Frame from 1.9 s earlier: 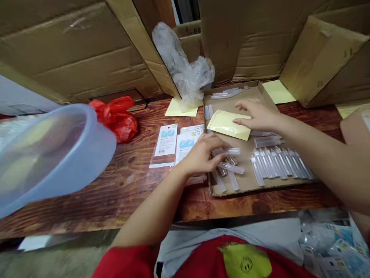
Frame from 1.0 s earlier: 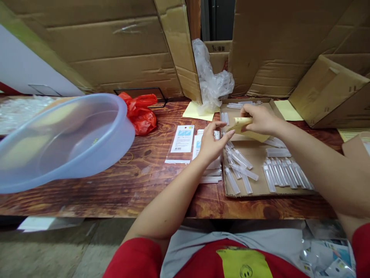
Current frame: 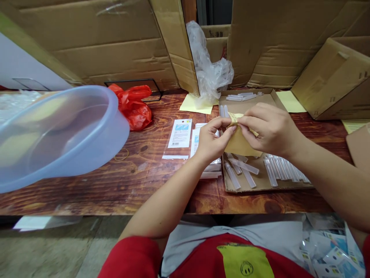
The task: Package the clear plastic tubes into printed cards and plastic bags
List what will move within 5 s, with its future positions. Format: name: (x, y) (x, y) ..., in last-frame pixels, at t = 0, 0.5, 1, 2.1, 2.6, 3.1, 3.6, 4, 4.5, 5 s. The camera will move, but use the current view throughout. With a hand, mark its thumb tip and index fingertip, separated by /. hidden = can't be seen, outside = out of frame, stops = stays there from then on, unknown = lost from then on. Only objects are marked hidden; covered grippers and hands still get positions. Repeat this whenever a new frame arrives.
yellow sticker sheet: (242, 139) (245, 141) (242, 134) (253, 139) (250, 130) (247, 137) (249, 117) (254, 134) stops
clear plastic tube: hidden hidden hidden hidden hidden hidden (271, 135) (274, 133) (266, 143) (264, 144)
left hand: (240, 126)/(235, 130) (239, 128)/(238, 130) (236, 128)/(237, 131) (247, 131)/(252, 125) (251, 134)/(255, 134) (247, 133)/(250, 134) (229, 117)/(229, 120) (236, 126)/(237, 127) (249, 135)/(250, 139) (248, 144)/(251, 141)
right hand: (241, 126)/(238, 130) (243, 126)/(239, 131) (241, 124)/(237, 131) (253, 122)/(257, 121) (255, 138)/(256, 137) (251, 138)/(253, 140) (266, 103)/(268, 105) (267, 135)/(267, 131) (266, 150)/(264, 145) (264, 149)/(260, 146)

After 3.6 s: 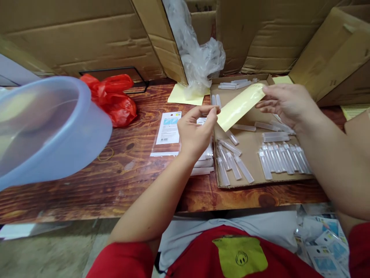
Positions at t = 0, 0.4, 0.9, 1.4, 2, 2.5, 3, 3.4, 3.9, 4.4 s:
yellow sticker sheet: (240, 107) (247, 126) (247, 126) (247, 126) (247, 126) (247, 126) (247, 126) (247, 126) (243, 125) (243, 116)
clear plastic tube: (267, 126) (269, 124) (260, 136) (257, 137) (257, 138) (258, 138) (254, 138) (237, 160) hidden hidden
left hand: (217, 108)/(218, 110) (227, 117)/(228, 119) (240, 127)/(241, 132) (240, 138)/(243, 135) (242, 139)/(243, 136) (244, 142)/(249, 136) (252, 139)/(246, 139) (242, 146)/(236, 143) (240, 147)/(240, 138) (240, 138)/(238, 139)
right hand: (260, 90)/(262, 93) (262, 126)/(263, 122) (259, 143)/(257, 138) (257, 143)/(254, 139) (257, 144)/(253, 140) (258, 143)/(252, 140) (253, 143)/(248, 140) (250, 135)/(250, 130) (253, 129)/(263, 121) (241, 140)/(246, 141)

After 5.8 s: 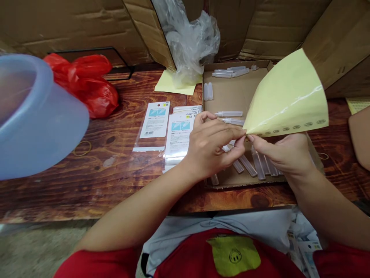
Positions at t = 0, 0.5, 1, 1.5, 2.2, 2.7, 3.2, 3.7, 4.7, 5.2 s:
yellow sticker sheet: (289, 99) (282, 104) (280, 105) (272, 89) (206, 96) (208, 92) (213, 95) (204, 93) (202, 94) (245, 121)
left hand: (244, 136)/(246, 139) (242, 140)/(248, 141) (244, 142)/(249, 142) (248, 131)/(241, 132) (243, 133)/(235, 137) (251, 134)/(240, 131) (247, 133)/(237, 134) (251, 134)/(237, 132) (250, 134)/(236, 133) (245, 135)/(237, 121)
right hand: (245, 136)/(251, 122) (248, 137)/(254, 129) (245, 138)/(253, 129) (253, 135)/(261, 108) (255, 136)/(244, 130) (249, 141)/(239, 137) (248, 133)/(244, 137) (246, 136)/(242, 135) (247, 132)/(245, 132) (254, 133)/(245, 125)

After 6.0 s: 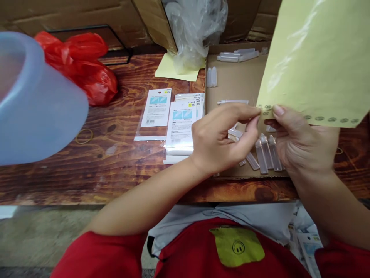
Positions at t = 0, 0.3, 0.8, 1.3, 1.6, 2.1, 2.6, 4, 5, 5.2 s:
yellow sticker sheet: hidden hidden hidden hidden (297, 25) (269, 61) (269, 61) (269, 61) (258, 66) (258, 119)
clear plastic tube: hidden hidden hidden hidden hidden (283, 102) (258, 116) (245, 111) hidden hidden
left hand: (255, 118)/(262, 115) (263, 117)/(272, 116) (262, 114)/(266, 112) (256, 104)/(254, 106) (234, 89)/(231, 95) (237, 94)/(234, 100) (243, 119)/(254, 114) (245, 114)/(235, 104) (221, 89)/(228, 89) (227, 98)/(231, 97)

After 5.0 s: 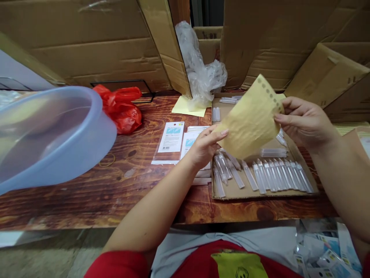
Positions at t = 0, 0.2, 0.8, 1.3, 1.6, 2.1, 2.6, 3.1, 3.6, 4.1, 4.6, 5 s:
yellow sticker sheet: (250, 119) (254, 150) (256, 143) (263, 155) (253, 144) (249, 137) (239, 119) (229, 119) (227, 116) (243, 126) (253, 161) (253, 150)
left hand: (229, 132)/(232, 129) (234, 139)/(235, 136) (230, 132)/(227, 128) (247, 147)/(237, 148) (244, 142)/(234, 143) (247, 146)/(240, 147) (242, 148)/(247, 146) (240, 150)/(249, 149) (242, 151)/(249, 149) (245, 148)/(247, 146) (248, 158)/(241, 160) (249, 153)/(246, 142)
right hand: (271, 119)/(273, 111) (266, 131)/(261, 122) (262, 120)/(264, 117) (246, 141)/(240, 133) (247, 136)/(243, 135) (246, 150)/(237, 146) (249, 149)/(241, 144) (248, 150)/(242, 146) (247, 148)/(240, 141) (252, 135)/(254, 120) (248, 146)/(248, 128) (256, 137)/(258, 139)

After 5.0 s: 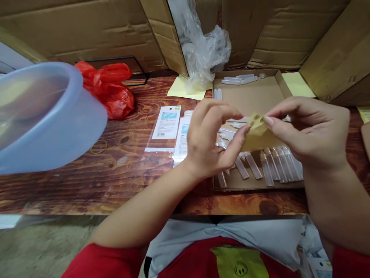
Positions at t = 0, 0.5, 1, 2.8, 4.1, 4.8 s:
yellow sticker sheet: (260, 134) (249, 118) (233, 111) (327, 77) (316, 91) (316, 91)
left hand: (255, 138)/(251, 122) (250, 136)/(259, 128) (246, 132)/(261, 125) (240, 110)/(233, 113) (243, 139)/(257, 134) (245, 141)/(259, 136)
right hand: (264, 119)/(267, 121) (263, 128)/(259, 125) (253, 127)/(254, 123) (316, 66)/(306, 70) (256, 138)/(246, 130) (257, 138)/(248, 131)

